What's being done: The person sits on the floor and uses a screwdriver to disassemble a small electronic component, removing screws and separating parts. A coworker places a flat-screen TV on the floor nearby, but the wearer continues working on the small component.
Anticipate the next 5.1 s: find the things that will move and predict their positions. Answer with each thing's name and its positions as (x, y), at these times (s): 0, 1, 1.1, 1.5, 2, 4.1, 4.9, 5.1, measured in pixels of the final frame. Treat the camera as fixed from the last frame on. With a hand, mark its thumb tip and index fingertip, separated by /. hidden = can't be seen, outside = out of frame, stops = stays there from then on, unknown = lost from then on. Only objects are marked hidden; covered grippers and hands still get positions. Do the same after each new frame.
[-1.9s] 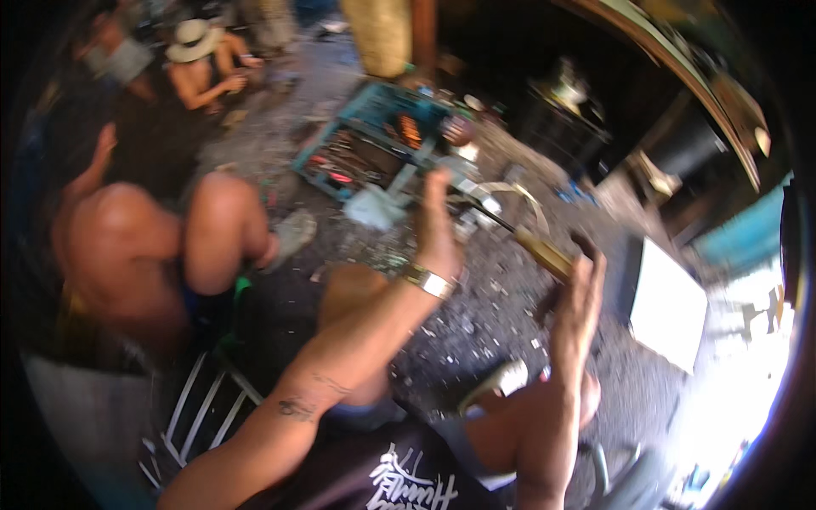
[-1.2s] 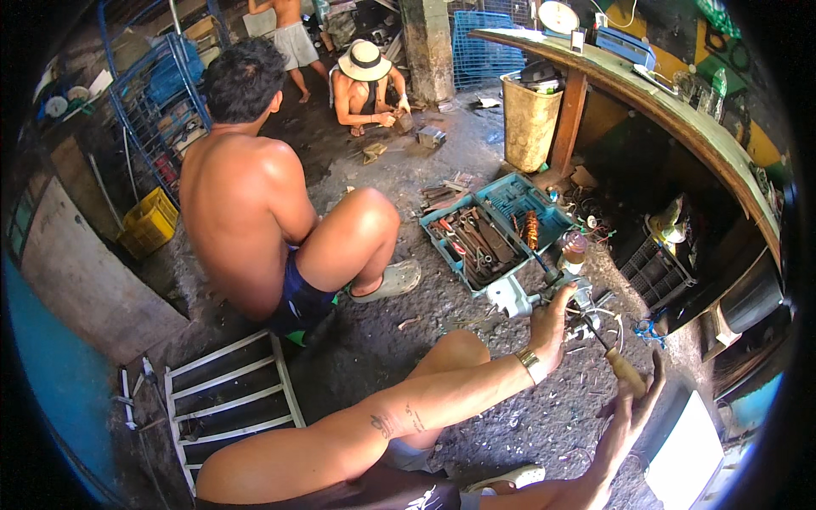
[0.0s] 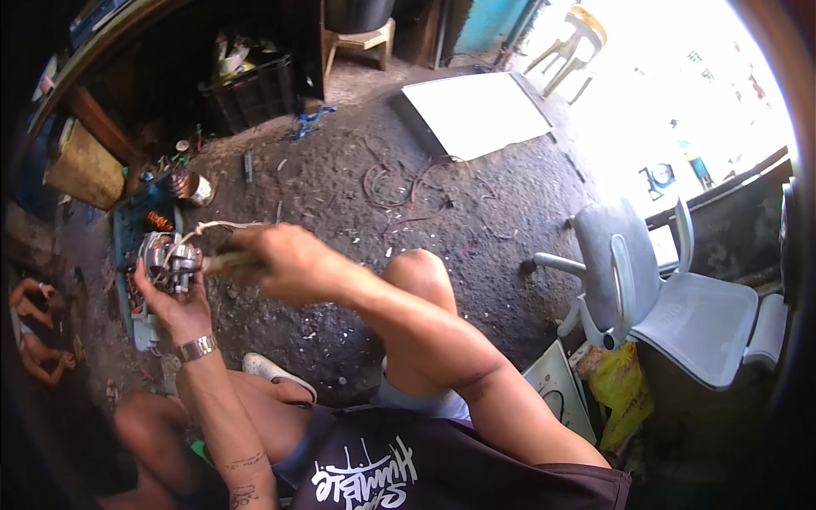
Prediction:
small metal fan motor with white bracket: (167, 260) (196, 242) (195, 240) (216, 231) (217, 228) (265, 223) (256, 245) (242, 263)
screwdriver with yellowish handle: (217, 264) (256, 260) (281, 221) (293, 229) (306, 220) (460, 173) (478, 218) (501, 239)
white rectangular panel: (477, 112) (477, 112) (477, 112) (477, 112) (477, 112) (473, 98) (500, 132) (529, 130)
left hand: (136, 260)/(153, 241) (161, 254)/(190, 227) (164, 250)/(192, 224) (210, 273)/(222, 242) (214, 267)/(217, 253) (251, 209)/(255, 208) (234, 226)/(258, 225) (222, 248)/(245, 243)
right hand: (239, 268)/(231, 236) (248, 294)/(254, 273) (254, 250)/(261, 234) (262, 251)/(277, 210) (292, 240)/(289, 203) (471, 148)/(464, 153) (484, 196)/(489, 192) (509, 214)/(509, 203)

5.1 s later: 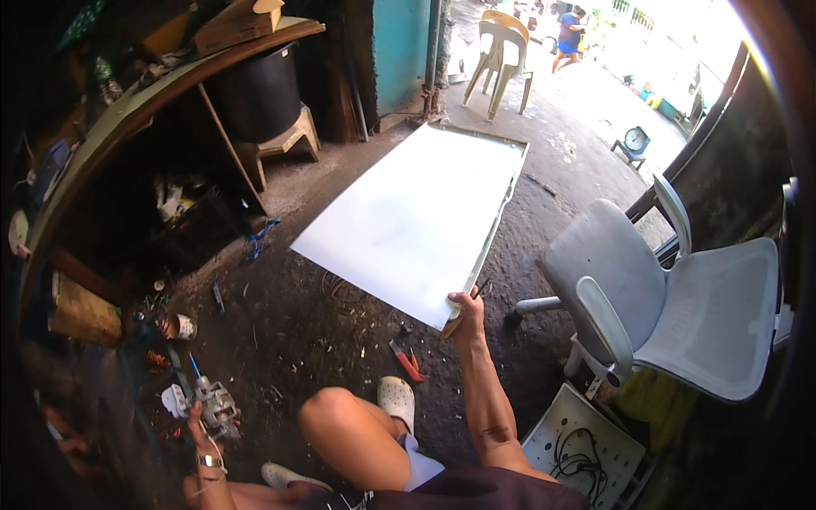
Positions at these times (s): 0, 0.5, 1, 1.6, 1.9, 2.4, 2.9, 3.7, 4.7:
small metal fan motor with white bracket: (217, 408) (199, 378) (258, 316) (230, 297) (222, 305) (237, 374) (214, 423) (192, 430) (203, 430)
screwdriver with yellowish handle: (454, 323) (599, 442) hidden hidden outside outside (332, 450) (230, 445) (236, 439)
white rectangular panel: (421, 219) (621, 356) hidden hidden (617, 499) (581, 492) outside stops
left hand: (194, 401)/(216, 389) (173, 370)/(192, 358) (232, 301)/(257, 293) (212, 285)/(233, 275) (204, 301)/(226, 292) (203, 369)/(232, 358) (186, 420)/(214, 407) (170, 434)/(186, 410) (185, 432)/(199, 409)
right hand: (453, 296)/(455, 280) (660, 390)/(644, 366) unknown

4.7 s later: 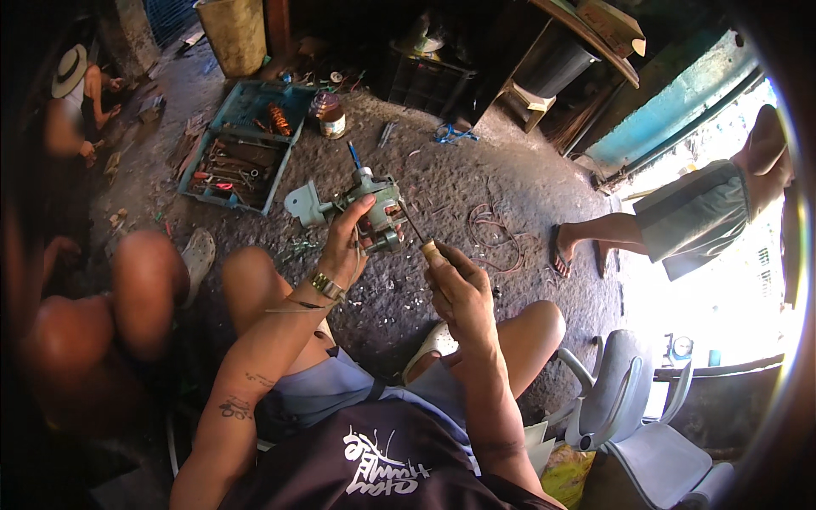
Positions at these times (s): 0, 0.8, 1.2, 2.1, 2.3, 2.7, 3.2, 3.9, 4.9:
small metal fan motor with white bracket: (376, 212) (394, 221) (393, 215) (399, 240) (395, 242) (401, 240) (399, 248) (364, 242) (366, 291)
screwdriver with yellowish handle: (430, 249) (436, 262) (440, 262) (460, 234) (450, 237) (451, 235) (456, 244) (554, 283) (448, 261)
left hand: (366, 196)/(386, 193) (387, 205)/(400, 204) (388, 209)/(400, 210) (399, 260)/(402, 222) (400, 263)/(405, 229) (406, 263)/(409, 226) (406, 270)/(402, 227) (352, 232)/(371, 224) (344, 247)/(395, 272)
right hand: (439, 257)/(427, 250) (445, 262)/(431, 254) (452, 256)/(429, 252) (460, 272)/(484, 235) (448, 277)/(466, 239) (453, 270)/(466, 238) (454, 273)/(476, 241) (534, 291)/(544, 279) (428, 258)/(424, 255)

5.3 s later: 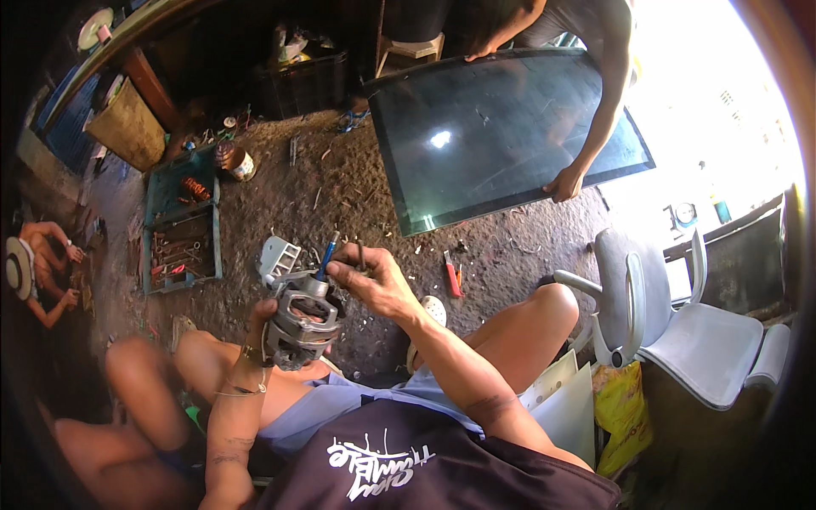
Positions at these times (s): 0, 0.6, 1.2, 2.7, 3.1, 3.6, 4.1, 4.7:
small metal fan motor with white bracket: (303, 320) (319, 329) (349, 313) (344, 320) (347, 324) (344, 339) (348, 330) (346, 321)
screwdriver with yellowish handle: (361, 260) (374, 279) (384, 279) (368, 284) (369, 288) (366, 301) (369, 296) (381, 279)
left hand: (266, 301)/(321, 294) (291, 297)/(345, 310) (326, 289)/(347, 295) (338, 297)/(353, 308) (345, 299)/(356, 315) (344, 316)/(350, 327) (343, 309)/(354, 320) (348, 317)/(345, 309)
right hand: (329, 267)/(331, 272) (354, 281)/(355, 288) (370, 280)/(376, 285) (369, 291)/(372, 279) (370, 293)/(373, 283) (364, 307)/(369, 300) (368, 300)/(372, 294) (365, 278)/(367, 288)

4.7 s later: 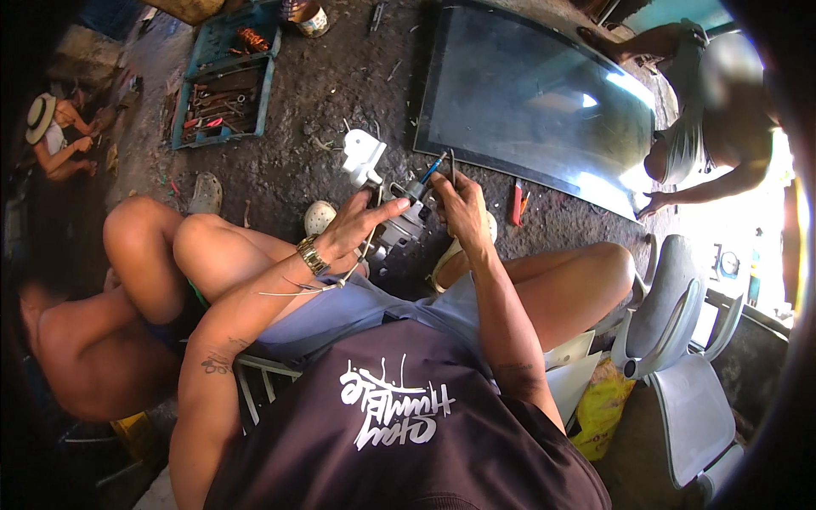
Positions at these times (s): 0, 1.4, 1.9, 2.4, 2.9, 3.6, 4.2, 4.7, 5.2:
small metal fan motor with white bracket: (399, 219) (345, 142) (352, 128) (353, 130) (345, 126) (291, 145) (377, 165) (399, 214) (420, 186)
screwdriver with yellowish handle: (454, 181) (460, 205) (438, 247) (392, 203) (387, 201) (461, 241) (464, 234) (481, 241) (455, 253)
left hand: (406, 218)/(402, 204) (306, 116)/(369, 123) (300, 109)/(373, 103) (273, 107)/(387, 90) (268, 108)/(380, 91) (261, 124)/(349, 101) (340, 127)/(397, 139) (388, 186)/(403, 200) (407, 197)/(402, 210)
right hand: (437, 174)/(434, 186) (447, 217)/(452, 203) (407, 235)/(416, 236) (349, 205)/(355, 188) (340, 206)/(348, 175) (431, 235)/(438, 224) (438, 234)/(449, 217) (468, 249)/(476, 235) (447, 261)/(457, 240)

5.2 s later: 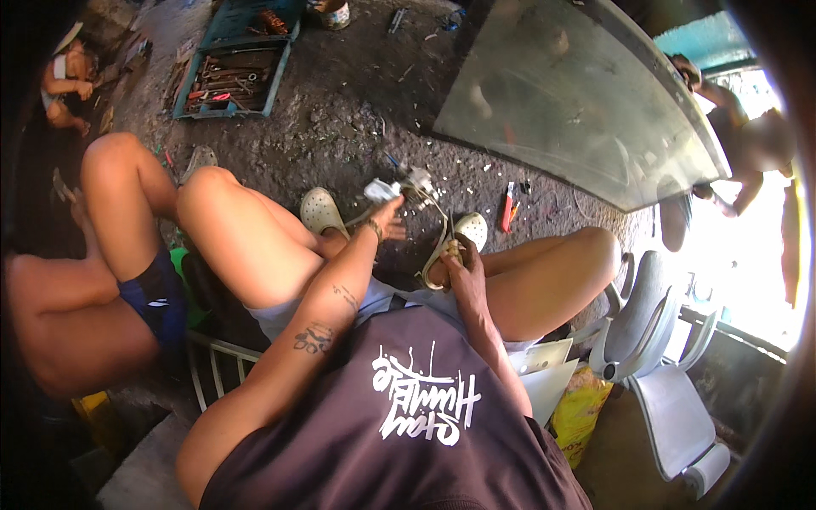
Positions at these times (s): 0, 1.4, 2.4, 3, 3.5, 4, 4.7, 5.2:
small metal fan motor with white bracket: (416, 186) (415, 177) (408, 186) (407, 190) (415, 179) (418, 174) (399, 187) (393, 189)
screwdriver with yellowish handle: (453, 246) (440, 247) (434, 238) (454, 231) (473, 237) (474, 236) (431, 219) (416, 210)
left hand: (404, 195)/(395, 208) (369, 168)/(368, 171) (374, 197)/(385, 207) (372, 208)/(383, 206) (388, 193)/(366, 196) (413, 196)/(401, 181) (375, 189)/(361, 184) (375, 201)/(360, 187)
right hand: (445, 253)/(455, 235) (436, 255)/(444, 243) (432, 246)/(437, 235) (449, 239)/(456, 222) (470, 243)/(474, 230) (472, 246)/(477, 231) (429, 225)/(432, 222) (409, 207)/(413, 207)

